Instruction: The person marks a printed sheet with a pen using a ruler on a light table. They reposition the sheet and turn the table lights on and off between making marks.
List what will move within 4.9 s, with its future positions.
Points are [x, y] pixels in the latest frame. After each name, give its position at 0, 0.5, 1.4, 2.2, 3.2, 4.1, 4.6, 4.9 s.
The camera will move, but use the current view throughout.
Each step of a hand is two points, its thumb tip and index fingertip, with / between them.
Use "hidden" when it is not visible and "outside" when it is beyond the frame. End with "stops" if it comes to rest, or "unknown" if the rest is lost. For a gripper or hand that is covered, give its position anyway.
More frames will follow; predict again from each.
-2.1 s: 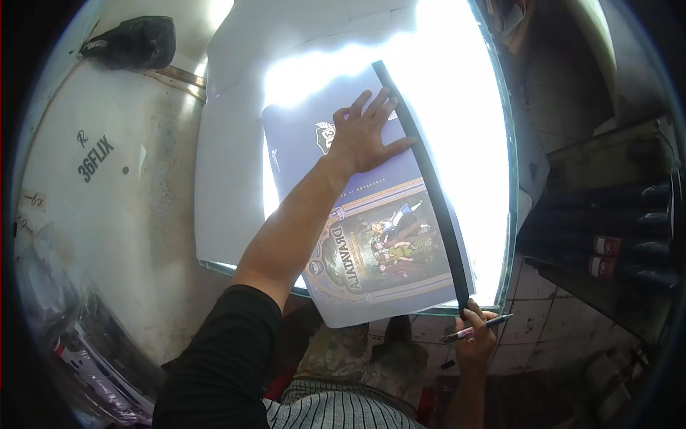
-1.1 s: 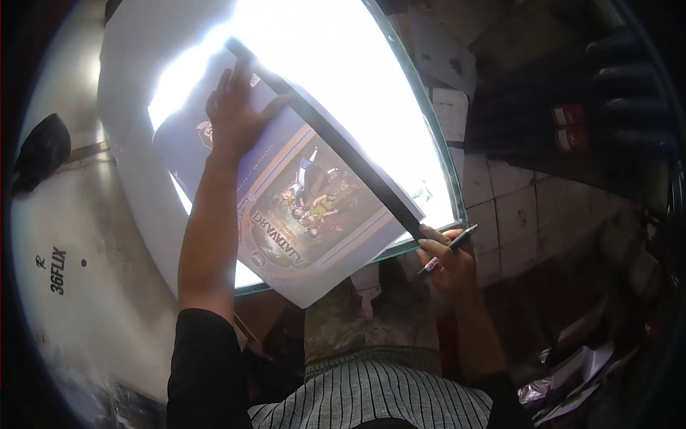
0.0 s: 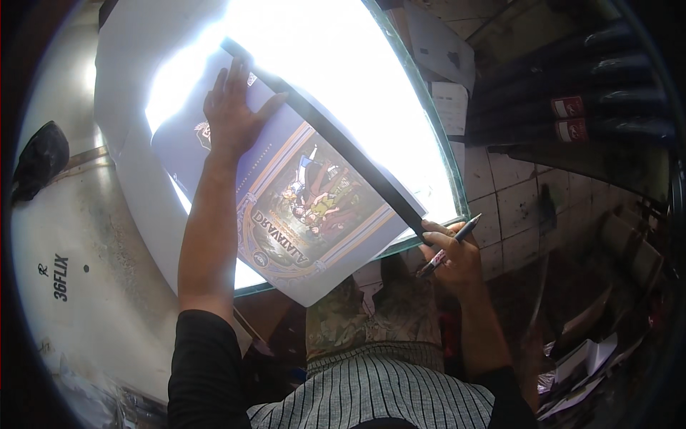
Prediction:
blue printed cover sheet with white back: [281, 180] [271, 184] [274, 171] [272, 171] hidden [275, 167] stops
long black ruler: [334, 135] [320, 136] [327, 118] [326, 120] [333, 136] [328, 115] stops
black marker pen with red label: [449, 246] [448, 238] [456, 243] [455, 242] [449, 247] [468, 237] [273, 9] [257, 6]
right hand: [424, 244]/[428, 232] [420, 243]/[424, 236] [427, 243]/[435, 234] [427, 243]/[435, 236] [422, 247]/[429, 240] [436, 247]/[447, 216] [242, 25]/[249, 16] [234, 19]/[241, 18]

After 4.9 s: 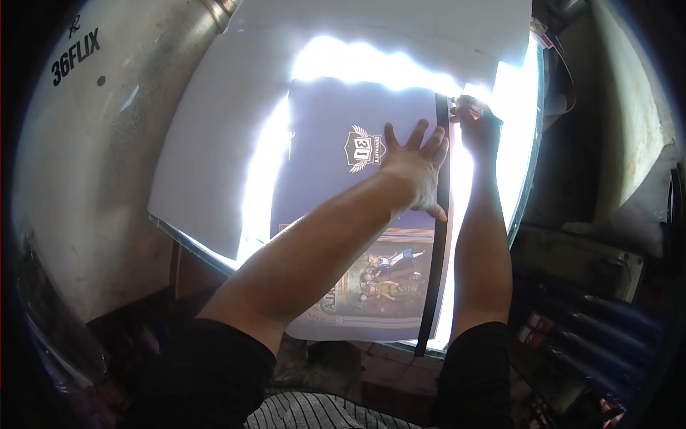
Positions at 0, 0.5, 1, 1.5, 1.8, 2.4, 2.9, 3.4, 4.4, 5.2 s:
blue printed cover sheet with white back: [365, 217] [365, 218] [367, 222] [370, 226] [414, 238] [418, 244] [418, 245] [420, 244] [420, 241] [416, 246]
long black ruler: [441, 230] [440, 231] [434, 237] [429, 243] [449, 274] [453, 294] [434, 268] [419, 262] [417, 259] [414, 264]
black marker pen with red label: [479, 110] [481, 137] [448, 359] [422, 364] [423, 374] [366, 359] [417, 378] [405, 369] stops
right hand: [461, 96]/[459, 97] [464, 123]/[462, 120] [437, 344]/[440, 337] [409, 354]/[431, 348] [404, 357]/[438, 357] [359, 345]/[366, 342] [409, 363]/[427, 358] [397, 354]/[413, 348] stops

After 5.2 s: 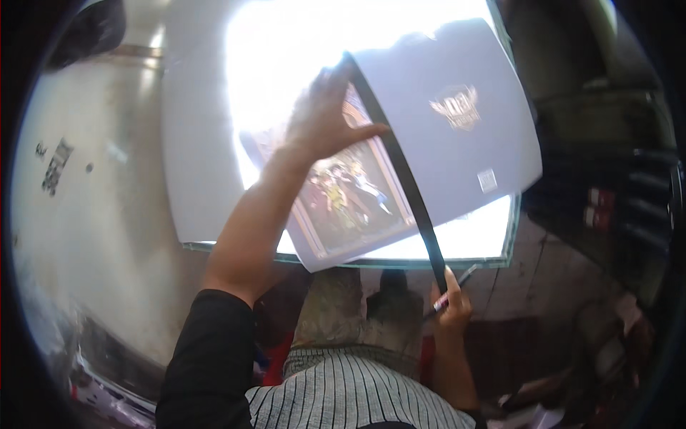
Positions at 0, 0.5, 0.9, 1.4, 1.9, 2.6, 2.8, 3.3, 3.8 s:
long black ruler: [402, 169] [405, 176] [406, 175] [414, 178] [411, 172] [412, 171] [412, 170] hidden hidden
black marker pen with red label: [451, 292] [447, 294] [449, 293] [512, 220] [404, 43] [398, 40] stops
left hand: [384, 126]/[350, 62] [382, 135]/[358, 63] [389, 141]/[348, 59] [393, 146]/[348, 59] [394, 148]/[355, 63] unknown
right hand: [434, 284]/[448, 266] [434, 284]/[448, 264] [436, 283]/[448, 263] [487, 195]/[489, 177] [361, 42]/[370, 51] [363, 41]/[369, 47] [363, 42]/[370, 47] [361, 42]/[368, 49] [363, 43]/[373, 56]

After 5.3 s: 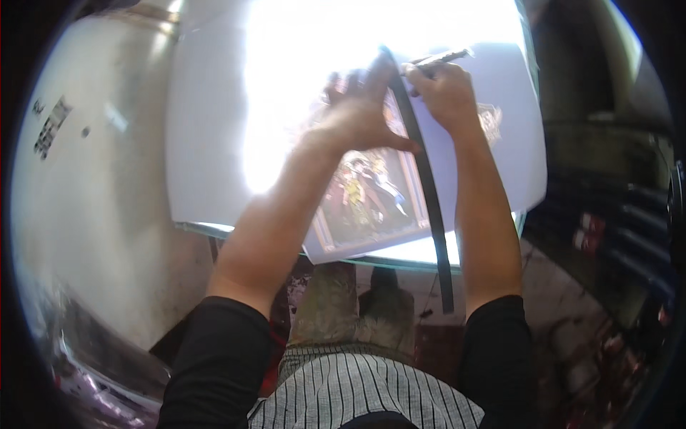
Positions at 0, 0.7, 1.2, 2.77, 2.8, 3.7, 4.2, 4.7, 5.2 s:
long black ruler: [428, 180] [420, 197] [418, 192] [421, 191] [421, 192] [425, 184] [427, 184] [426, 192] [415, 174]
black marker pen with red label: [436, 61] [468, 263] [444, 281] [443, 281] [443, 281] [431, 57] [456, 147] [460, 299] [445, 286]
right hand: [409, 65]/[412, 70] [456, 240]/[461, 227] [431, 273]/[439, 261] [431, 275]/[440, 265] [431, 275]/[440, 265] [401, 55]/[403, 46] [434, 139]/[434, 130] [440, 291]/[460, 281] [429, 279]/[440, 267]

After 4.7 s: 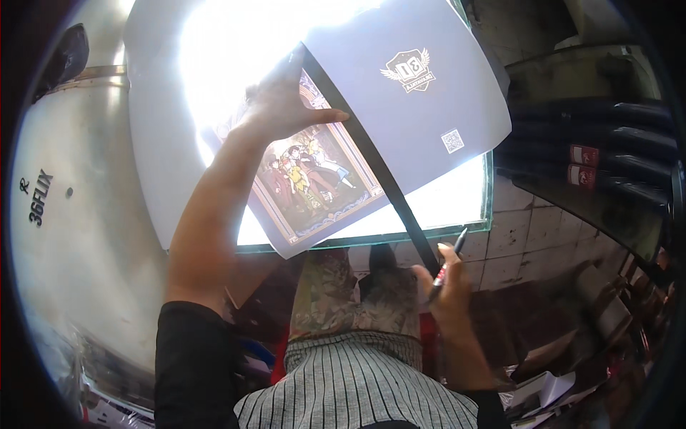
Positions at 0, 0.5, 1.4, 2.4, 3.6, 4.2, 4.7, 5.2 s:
blue printed cover sheet with white back: [354, 123] [352, 118] hidden [354, 120] [352, 125] [358, 122] [358, 120] [342, 113]
long black ruler: [375, 159] [360, 143] [362, 139] [360, 149] [365, 150] [367, 146] [363, 148] [439, 66]
black marker pen with red label: [448, 264] [429, 253] [423, 255] [419, 255] [349, 58] [375, 103] [450, 253] [466, 203]
right hand: [424, 259]/[442, 244] [411, 249]/[417, 234] [408, 250]/[417, 229] [405, 250]/[416, 227] [328, 53]/[333, 41] [356, 100]/[357, 89] [422, 253]/[440, 240] [436, 187]/[459, 185]

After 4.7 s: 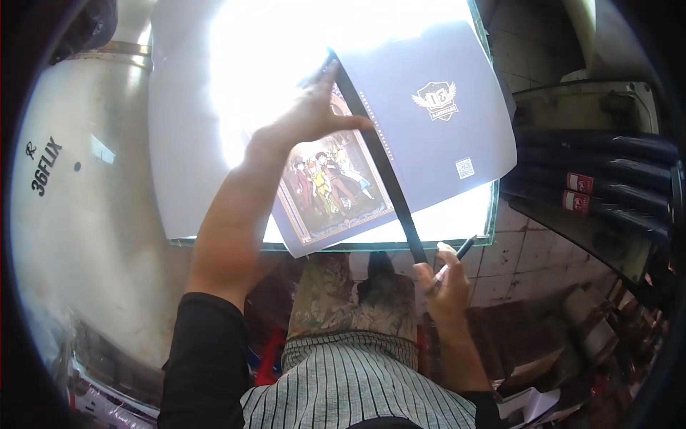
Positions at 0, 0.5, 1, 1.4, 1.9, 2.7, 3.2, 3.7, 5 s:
blue printed cover sheet with white back: [381, 134] [369, 127] outside outside outside stops
long black ruler: [383, 161] [456, 92] [428, 112] [409, 88] [411, 96] [437, 97] [438, 91] [441, 95] [417, 86]
black marker pen with red label: [451, 264] [469, 220] [453, 225] [440, 213] [440, 211] [452, 219] stops
blue printed cover sheet with white back: [193, 150] [193, 150] [193, 150] [193, 150] [212, 162] [279, 136] [283, 136] [210, 161] [275, 111]
left hand: [358, 128]/[320, 62] [304, 71]/[284, 52] unknown
right hand: [425, 262]/[444, 251] [442, 203]/[463, 203] [427, 208]/[448, 207] [421, 202]/[440, 200] [417, 203]/[433, 198] [440, 206]/[455, 201] [441, 204]/[454, 197] [440, 205]/[454, 199] [425, 202]/[449, 194]

